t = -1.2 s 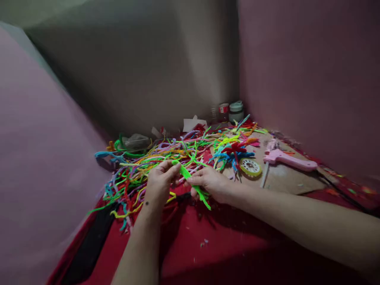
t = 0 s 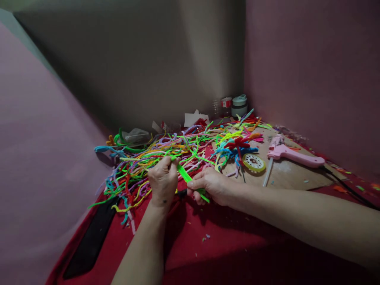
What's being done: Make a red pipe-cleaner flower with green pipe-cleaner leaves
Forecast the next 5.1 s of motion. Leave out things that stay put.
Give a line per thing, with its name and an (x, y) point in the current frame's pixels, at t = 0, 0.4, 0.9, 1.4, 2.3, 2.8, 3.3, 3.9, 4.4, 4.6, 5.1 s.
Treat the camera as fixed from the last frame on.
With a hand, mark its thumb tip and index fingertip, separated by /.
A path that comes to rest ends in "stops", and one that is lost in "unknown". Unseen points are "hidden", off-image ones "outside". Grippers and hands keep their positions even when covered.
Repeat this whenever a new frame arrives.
green pipe-cleaner leaf: (187, 177) (188, 173) (188, 169) (186, 172) (210, 126) (216, 138) (208, 145) (210, 139) stops
left hand: (178, 159)/(174, 172) (176, 157)/(173, 168) (191, 164)/(182, 174) (186, 160)/(180, 166) (168, 156)/(169, 158) (157, 155)/(158, 157) (142, 155)/(143, 156) (178, 154)/(176, 150) (165, 153)/(164, 156) (170, 152)/(170, 152) (175, 160)/(173, 155)
right hand: (188, 185)/(189, 192) (190, 184)/(191, 189) (192, 181)/(192, 186) (190, 182)/(191, 189) (212, 140)/(214, 125) (210, 144)/(215, 130) (207, 149)/(203, 141) (204, 160)/(204, 153) (197, 167)/(194, 166) (186, 164)/(184, 158) (196, 137)/(195, 142)

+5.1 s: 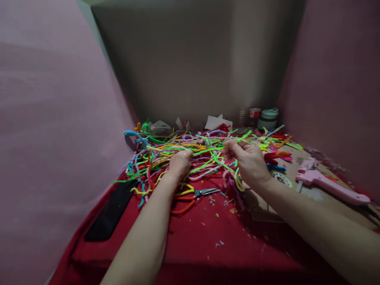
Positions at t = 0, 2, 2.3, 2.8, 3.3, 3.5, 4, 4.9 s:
lime green pipe cleaner: (229, 146) (216, 166) (217, 166) (218, 166) (217, 167) (215, 167) (160, 155) hidden
green pipe cleaner: (134, 179) hidden hidden (135, 146) (142, 136) (149, 131) (152, 133) (148, 121)
left hand: (195, 158)/(193, 153) (149, 153)/(147, 150) (136, 149)/(134, 150) (132, 131)/(131, 133) (136, 129)/(134, 129) (145, 128)/(146, 131) (154, 128)/(161, 126) (115, 117)/(108, 113)
right hand: (228, 142)/(225, 146) (214, 166)/(215, 170) (213, 167)/(214, 171) (213, 166)/(214, 169) (218, 159)/(215, 168) (212, 155)/(210, 162) (152, 145)/(152, 140) unknown

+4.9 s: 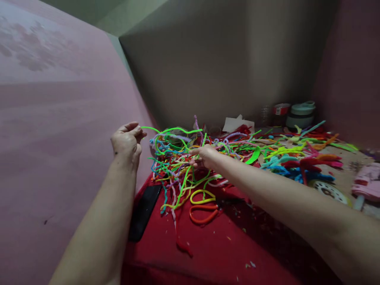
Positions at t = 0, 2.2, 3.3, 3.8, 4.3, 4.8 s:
lime green pipe cleaner: hidden (262, 162) (256, 173) stops
green pipe cleaner: (169, 131) (241, 175) (239, 160) (240, 160) (238, 162) (247, 175)
left hand: (141, 128)/(136, 125) (191, 137)/(189, 134) (251, 171)/(251, 175) (255, 181)/(256, 179) (254, 184)/(253, 172) (251, 178)/(254, 178)

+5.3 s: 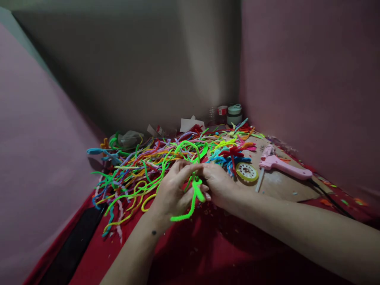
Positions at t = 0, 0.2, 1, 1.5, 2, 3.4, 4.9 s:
lime green pipe cleaner: (196, 173) (192, 169) (187, 175) (187, 178) (190, 173) (189, 166) (190, 167)
green pipe cleaner: (195, 184) (181, 173) (174, 169) (172, 172) (171, 168) (184, 167) (185, 171)
left hand: (202, 184)/(203, 171) (194, 176)/(200, 174) (163, 157)/(161, 160) (149, 154)/(146, 159) (186, 171)/(188, 172) (185, 170)/(185, 170) (190, 174)/(187, 176)
right hand: (193, 173)/(195, 175) (191, 176)/(195, 177) (185, 176)/(190, 173) (185, 177)/(191, 174) (188, 173)/(190, 170) (192, 165)/(194, 171) (190, 165)/(188, 169)

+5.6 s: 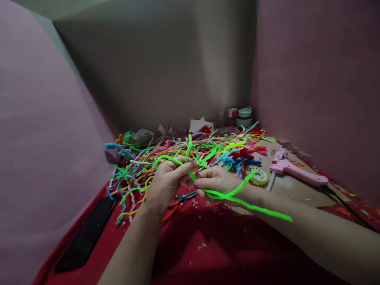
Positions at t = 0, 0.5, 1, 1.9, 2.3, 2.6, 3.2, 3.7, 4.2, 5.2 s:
lime green pipe cleaner: (194, 177) (191, 188) (195, 178) (197, 171) (199, 166) (199, 169) (201, 168) (199, 165) (197, 170) (201, 167)
green pipe cleaner: (191, 173) (183, 182) (192, 172) (194, 166) (196, 166) (195, 167) (198, 166) (197, 164) (195, 170) (199, 169)
left hand: (194, 164)/(196, 167) (166, 152)/(166, 154) (188, 168)/(192, 164) (197, 169)/(194, 165) (197, 167)/(193, 169) (194, 169)/(189, 171) (207, 176)/(205, 174) (195, 169)/(192, 160) (195, 171)/(196, 175) (198, 171)/(197, 167)
right hand: (190, 183)/(195, 192) (188, 195)/(185, 201) (192, 183)/(192, 189) (194, 176)/(192, 187) (199, 170)/(201, 170) (199, 173)/(202, 172) (201, 170)/(204, 169) (201, 166)/(199, 170) (202, 171)/(201, 171) (201, 170)/(205, 169)

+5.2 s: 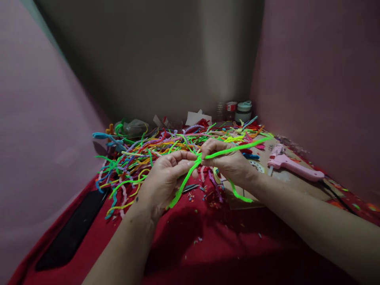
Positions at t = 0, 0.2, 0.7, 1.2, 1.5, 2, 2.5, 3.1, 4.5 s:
lime green pipe cleaner: (200, 159) (199, 157) (198, 158) (200, 158) (198, 158) (189, 152) (180, 157) (188, 158) (195, 160)
green pipe cleaner: (198, 162) (196, 161) (196, 161) (199, 162) (198, 161) (188, 155) (177, 153) (185, 159) (192, 158)
left hand: (197, 163)/(196, 159) (196, 161)/(195, 159) (197, 160)/(197, 165) (198, 160)/(197, 166) (196, 162)/(191, 172) (194, 162)/(188, 156) (181, 156)/(174, 158) (188, 156)/(183, 164) (191, 164)/(188, 171)
right hand: (201, 162)/(205, 161) (202, 160)/(205, 159) (204, 162)/(204, 163) (202, 157)/(208, 151) (197, 155)/(203, 154) (189, 152)/(190, 149) (176, 150)/(184, 152) (190, 153)/(192, 156) (190, 158)/(194, 159)

